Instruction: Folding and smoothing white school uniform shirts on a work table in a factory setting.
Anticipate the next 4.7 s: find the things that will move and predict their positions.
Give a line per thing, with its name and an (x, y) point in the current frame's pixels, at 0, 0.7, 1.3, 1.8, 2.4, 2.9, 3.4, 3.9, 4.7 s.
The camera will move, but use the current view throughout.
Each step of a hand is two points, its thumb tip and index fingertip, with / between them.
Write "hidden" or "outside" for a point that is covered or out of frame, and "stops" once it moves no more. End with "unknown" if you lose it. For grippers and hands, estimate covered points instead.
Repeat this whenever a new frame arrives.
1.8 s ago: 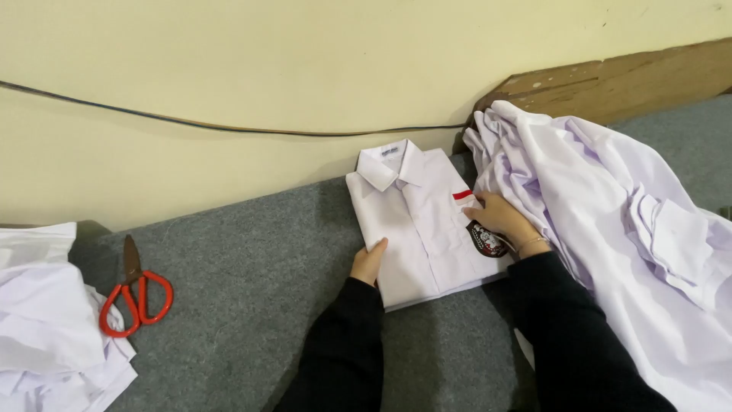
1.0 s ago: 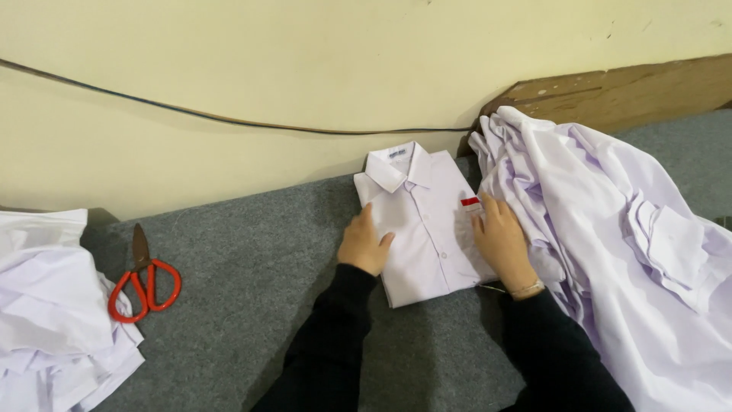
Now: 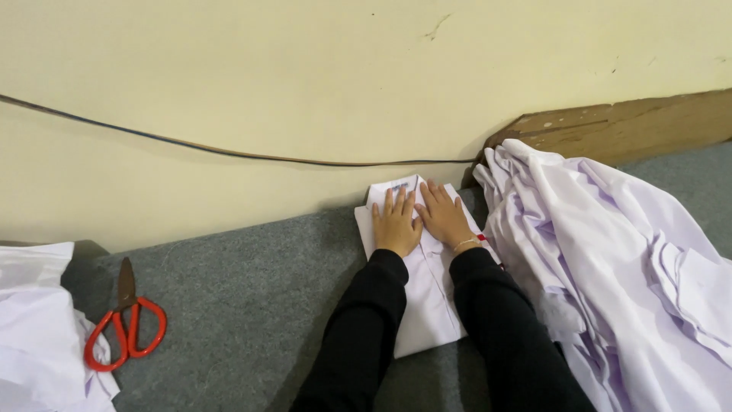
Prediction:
unbuttoned white uniform shirt: (32, 341) (32, 341) (32, 341) (32, 341) (32, 341) (32, 341) (32, 341) (32, 341) outside
left hand: (420, 220)/(413, 193) (420, 220)/(416, 194) (448, 271)/(449, 248) (454, 277)/(449, 248) (452, 268)/(451, 246) (457, 365)/(449, 318) outside outside outside
right hand: (415, 203)/(420, 184) (447, 191)/(446, 182) (454, 282)/(461, 251) (455, 314)/(459, 272) (468, 324)/(459, 292) (461, 320)/(482, 275) (454, 302)/(470, 270) (206, 333)/(221, 297) outside

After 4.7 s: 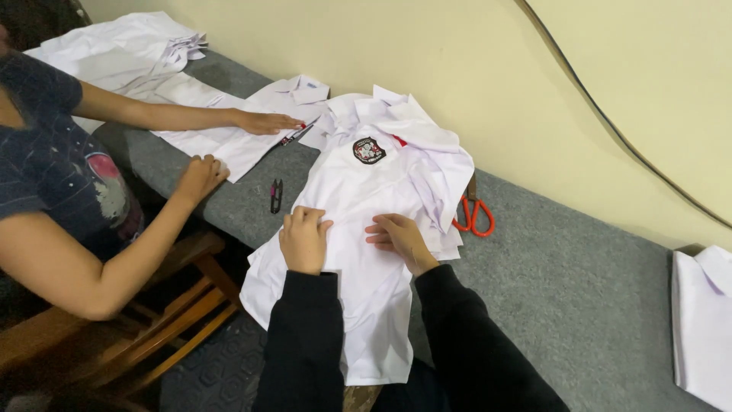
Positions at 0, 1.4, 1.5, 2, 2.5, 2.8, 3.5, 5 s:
unbuttoned white uniform shirt: (349, 235) (384, 244) (390, 246) (393, 251) (435, 239) (538, 254) (601, 345) (580, 361)
left hand: (330, 222)/(322, 218) (338, 221)/(331, 220) (372, 219)/(378, 220) (348, 217)/(325, 213) (382, 194)/(375, 198) (494, 187)/(469, 149) (535, 296)/(506, 248) outside
right hand: (377, 217)/(373, 219) (452, 205)/(444, 212) (453, 200)/(443, 211) (461, 216)/(463, 219) (534, 199)/(538, 183) (697, 220)/(696, 190) outside/(716, 334) outside

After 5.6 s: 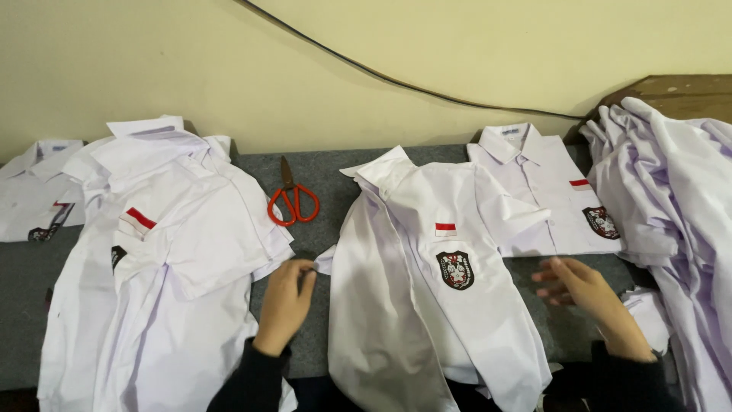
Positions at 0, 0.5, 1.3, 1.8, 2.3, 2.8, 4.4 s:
unbuttoned white uniform shirt: (429, 280) (426, 277) (421, 279) (423, 278) (415, 277) (392, 257) (413, 276)
left hand: (313, 274)/(315, 266) (298, 228)/(292, 226) (279, 238)/(290, 237) (262, 231)/(253, 203) (274, 234)/(258, 209) (255, 199)/(223, 180) (282, 375)/(283, 389)
right hand: (554, 260)/(540, 267) (548, 206)/(560, 193) (417, 230)/(418, 218) (429, 256)/(434, 244) (362, 216)/(383, 219) (391, 151)/(403, 156) (492, 347)/(505, 350)

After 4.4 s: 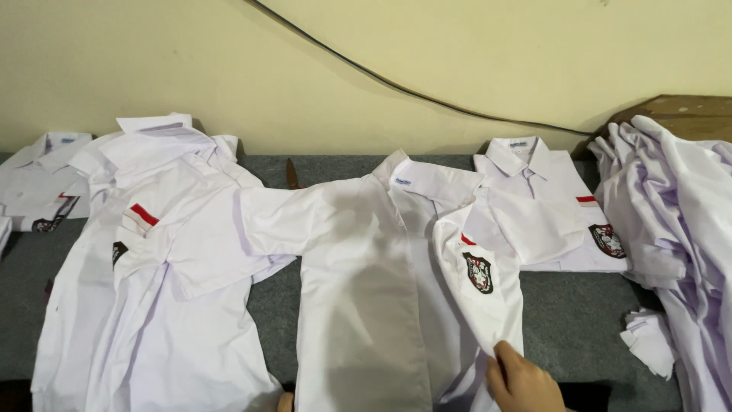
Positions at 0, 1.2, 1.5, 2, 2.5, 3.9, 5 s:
unbuttoned white uniform shirt: (412, 286) (405, 275) (406, 278) (412, 275) (414, 277) (417, 266) (416, 267)
left hand: (274, 379)/(275, 393) (405, 205)/(405, 197) (409, 203)/(412, 195) (410, 201)/(412, 198) (447, 214)/(430, 187) (424, 151)/(441, 150) (424, 192)/(414, 166)
right hand: (487, 363)/(501, 367) (465, 373)/(467, 365) (566, 240)/(573, 248) (591, 200)/(604, 192) (545, 205)/(560, 188) (559, 201)/(560, 206) (563, 205)/(564, 209)

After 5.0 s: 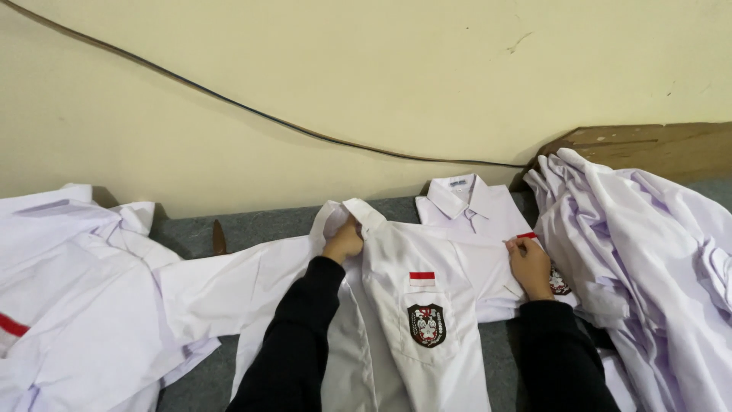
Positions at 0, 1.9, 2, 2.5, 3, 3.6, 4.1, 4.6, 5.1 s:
unbuttoned white uniform shirt: (372, 320) (376, 345) (370, 348) stops
left hand: (371, 241)/(358, 213) outside outside (404, 371)/(388, 316) (401, 372)/(385, 312) (401, 380)/(385, 312) (404, 378)/(385, 313) (395, 344)/(387, 313) (407, 381)/(390, 306)
right hand: (509, 241)/(511, 244) outside outside (403, 344)/(395, 322) (404, 350)/(390, 327) (398, 352)/(391, 328) (401, 348)/(392, 326) (399, 327)/(408, 313) (388, 335)/(399, 297)

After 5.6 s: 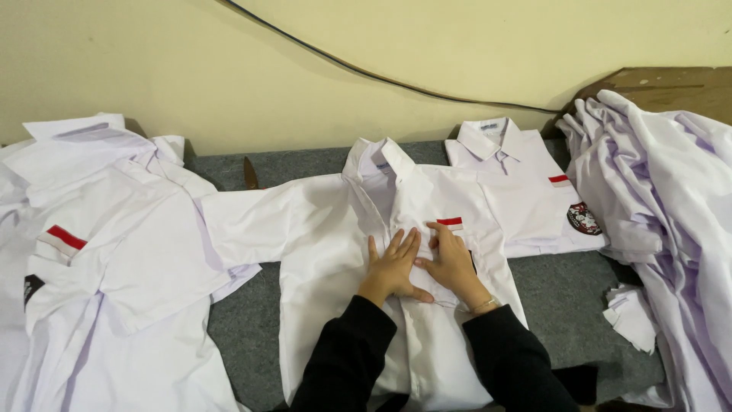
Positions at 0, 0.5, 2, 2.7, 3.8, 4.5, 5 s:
left hand: (437, 303)/(418, 236) (437, 303)/(416, 232) (438, 303)/(415, 233) (439, 305)/(414, 232) (445, 273)/(441, 256) (430, 279)/(421, 241) (438, 267)/(418, 239)
right hand: (414, 264)/(429, 226) (414, 263)/(426, 227) (414, 265)/(426, 225) (419, 258)/(426, 223) (477, 220)/(459, 230) (451, 235)/(453, 220) (432, 245)/(437, 227)

